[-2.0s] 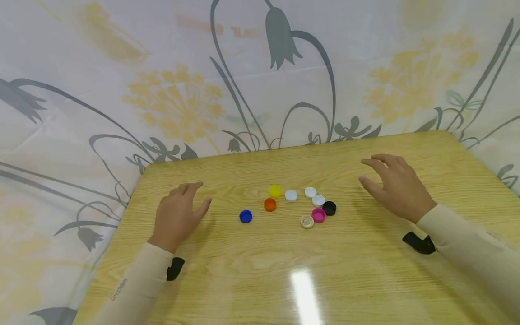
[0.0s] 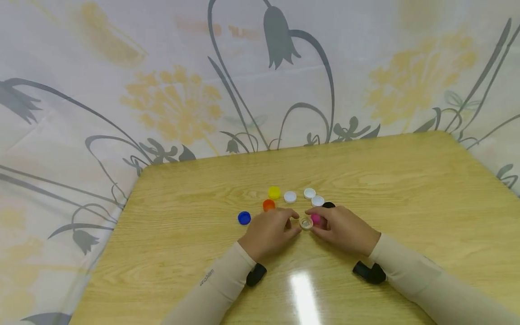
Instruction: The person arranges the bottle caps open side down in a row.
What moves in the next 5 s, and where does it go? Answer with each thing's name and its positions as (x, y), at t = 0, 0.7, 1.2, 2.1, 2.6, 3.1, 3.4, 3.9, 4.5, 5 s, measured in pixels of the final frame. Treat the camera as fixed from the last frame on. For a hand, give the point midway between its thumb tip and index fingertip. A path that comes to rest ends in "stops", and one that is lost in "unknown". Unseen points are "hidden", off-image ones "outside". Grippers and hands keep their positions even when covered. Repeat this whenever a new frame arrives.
beige bottle cap: (306, 222) (307, 223) (307, 228) (306, 231) (305, 233) (305, 227) (305, 221) (301, 231) (299, 227) (299, 225)
left hand: (301, 223) (302, 225) (302, 228) (304, 233) (304, 233) (304, 228) (304, 223) (297, 233) (296, 231) (299, 228)
right hand: (310, 222) (309, 225) (310, 227) (310, 230) (310, 233) (308, 229) (307, 223) (303, 233) stops

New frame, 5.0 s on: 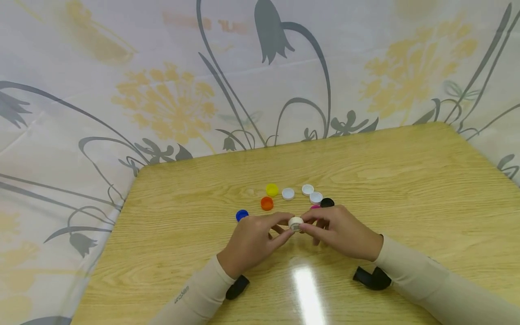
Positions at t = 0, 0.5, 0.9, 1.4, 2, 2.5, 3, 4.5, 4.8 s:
beige bottle cap: (296, 223) (295, 226) (295, 225) (280, 239) (262, 241) (261, 243) stops
left hand: (296, 226) (298, 227) (298, 226) (283, 241) (264, 244) (263, 247) (263, 248) (244, 219) (245, 218)
right hand: (300, 229) (297, 225) (299, 228) (285, 242) (267, 244) (266, 245) (266, 246) (248, 219) (248, 218)

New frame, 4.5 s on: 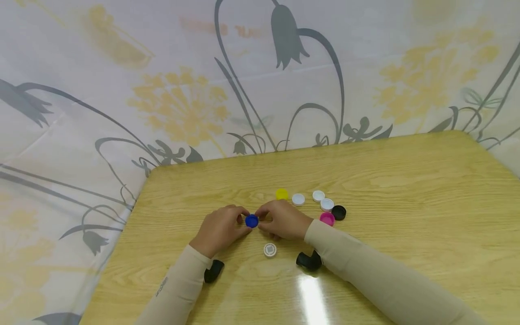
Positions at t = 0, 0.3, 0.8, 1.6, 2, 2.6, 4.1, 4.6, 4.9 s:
blue bottle cap: (252, 220) (252, 221) (252, 221) (254, 211) (256, 209) (258, 206) (256, 201) (255, 199) (260, 203)
left hand: (253, 223) (254, 222) (254, 223) (256, 214) (259, 211) (258, 208) (256, 202) (257, 201) (261, 205)
right hand: (257, 223) (258, 222) (258, 222) (258, 209) (259, 209) (261, 205) (261, 200) (259, 200) (263, 204)

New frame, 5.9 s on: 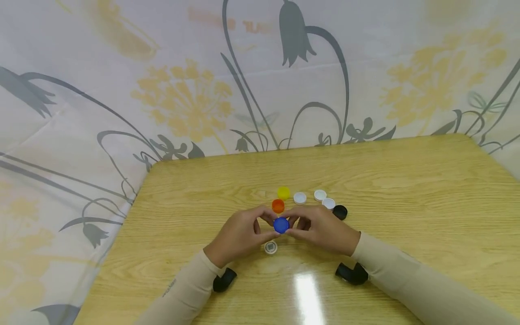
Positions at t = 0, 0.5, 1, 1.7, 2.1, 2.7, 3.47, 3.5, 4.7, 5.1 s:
blue bottle cap: (281, 225) (284, 238) (285, 246) stops
left hand: (281, 229) (282, 240) (284, 247) (284, 247) (285, 247) (276, 226) (275, 203) (275, 203) (276, 208) (277, 204)
right hand: (284, 226) (286, 240) (288, 248) (288, 249) (289, 249) (290, 231) (282, 207) (282, 207) (280, 207) (280, 202)

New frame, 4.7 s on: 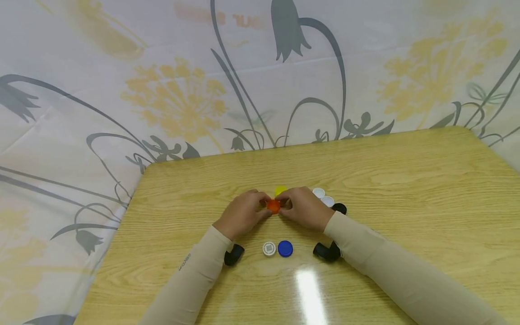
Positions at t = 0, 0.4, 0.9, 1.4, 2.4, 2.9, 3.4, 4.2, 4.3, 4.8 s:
orange bottle cap: (274, 206) (273, 201) (274, 195) (275, 192) (274, 187) (274, 187) (276, 186) (279, 188) (280, 190) (290, 202)
left hand: (274, 208) (274, 204) (275, 197) (275, 195) (274, 189) (275, 190) (276, 188) (280, 192) (281, 194) (289, 207)
right hand: (278, 207) (278, 202) (279, 195) (278, 193) (279, 186) (280, 184) (280, 184) (282, 191) (283, 192) (292, 206)

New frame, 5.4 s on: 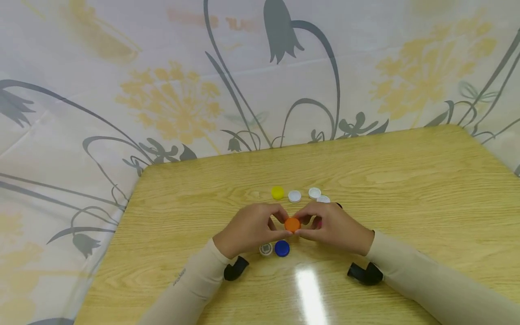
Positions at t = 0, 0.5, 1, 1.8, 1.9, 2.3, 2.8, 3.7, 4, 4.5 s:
orange bottle cap: (292, 225) (296, 239) (298, 244) stops
left hand: (292, 230) (295, 243) (297, 247) (297, 250) (297, 249) (298, 249) (285, 221) (280, 190) stops
right hand: (295, 228) (299, 243) (300, 247) (301, 250) (301, 250) (301, 248) (303, 225) (288, 191) stops

